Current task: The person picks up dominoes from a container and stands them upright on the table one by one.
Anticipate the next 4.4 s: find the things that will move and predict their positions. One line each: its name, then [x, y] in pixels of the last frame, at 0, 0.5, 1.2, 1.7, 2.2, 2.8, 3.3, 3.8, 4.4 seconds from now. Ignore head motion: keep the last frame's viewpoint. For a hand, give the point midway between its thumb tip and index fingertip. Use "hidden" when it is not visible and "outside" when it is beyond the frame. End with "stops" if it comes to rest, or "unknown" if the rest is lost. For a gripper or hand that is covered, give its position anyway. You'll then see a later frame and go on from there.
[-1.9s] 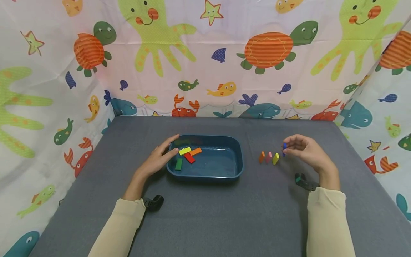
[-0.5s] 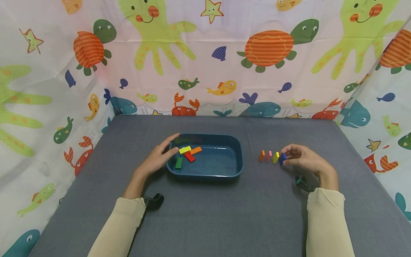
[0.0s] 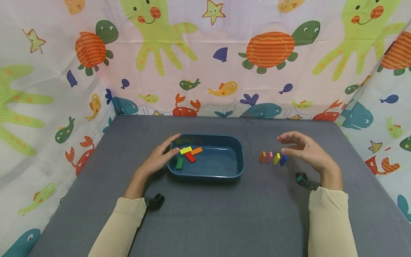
orange domino: [196, 151] [196, 151] [196, 151] hidden hidden [204, 157] [208, 169] [208, 169] [209, 173]
yellow domino: [186, 150] [186, 150] [186, 150] [186, 153] [191, 163] stops
right hand: [279, 145] [232, 140] [192, 148] [186, 157] [187, 166] [203, 159] [210, 163] [207, 169] [204, 175]

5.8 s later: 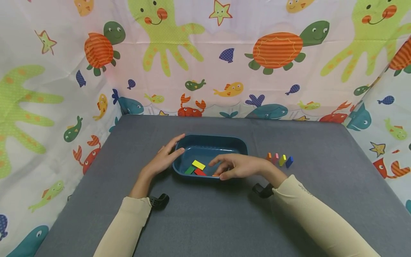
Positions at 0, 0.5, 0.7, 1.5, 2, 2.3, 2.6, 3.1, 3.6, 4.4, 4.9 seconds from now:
orange domino: [217, 175] [220, 173] [224, 169] [276, 148] [300, 146] [298, 154] [296, 160] stops
right hand: [216, 171] [219, 168] [224, 166] [276, 150] [298, 146] [298, 153] [296, 159] [295, 161] [294, 161] [246, 147] [207, 158]

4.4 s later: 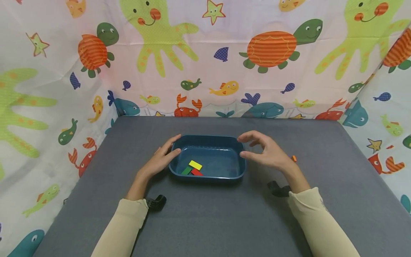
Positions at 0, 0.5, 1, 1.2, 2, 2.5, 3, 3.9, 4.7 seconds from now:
yellow domino: [195, 165] [195, 165] [195, 165] [196, 165] [212, 175] hidden hidden [212, 175] [218, 170]
right hand: [241, 146] [203, 158] [189, 165] [188, 169] [207, 179] [206, 183] [208, 180] [213, 173] [218, 169]

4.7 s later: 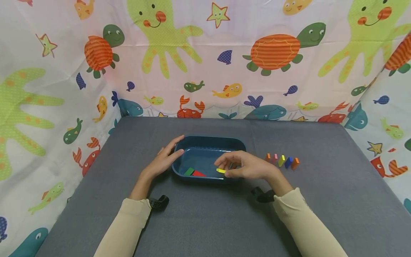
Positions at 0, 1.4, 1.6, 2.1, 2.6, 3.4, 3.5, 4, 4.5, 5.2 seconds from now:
yellow domino: [221, 171] [305, 150] [307, 154] [302, 165] stops
right hand: [221, 170] [303, 148] [305, 153] [300, 163] [300, 163] [300, 158] [298, 155] [260, 151] [221, 164] [195, 173]

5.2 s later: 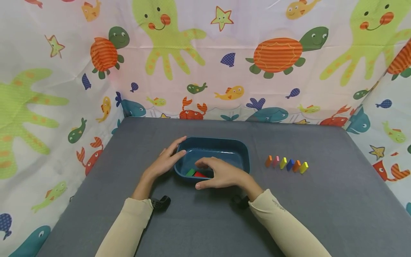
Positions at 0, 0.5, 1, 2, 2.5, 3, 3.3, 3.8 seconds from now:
red domino: [200, 175] [200, 174] [201, 175] [205, 178] [206, 176] [212, 173] [227, 167] [263, 156]
right hand: [197, 174] [196, 180] [196, 182] [205, 175] [207, 175] [213, 172] [227, 166] [263, 157]

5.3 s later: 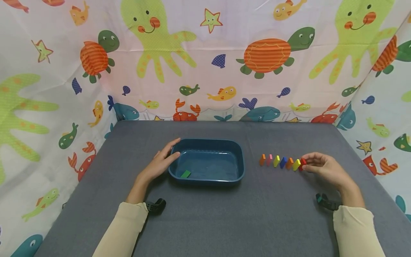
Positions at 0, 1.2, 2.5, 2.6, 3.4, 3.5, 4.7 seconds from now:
right hand: [301, 163] [286, 146] [190, 175] [188, 176] [184, 183] [184, 184] [192, 175]

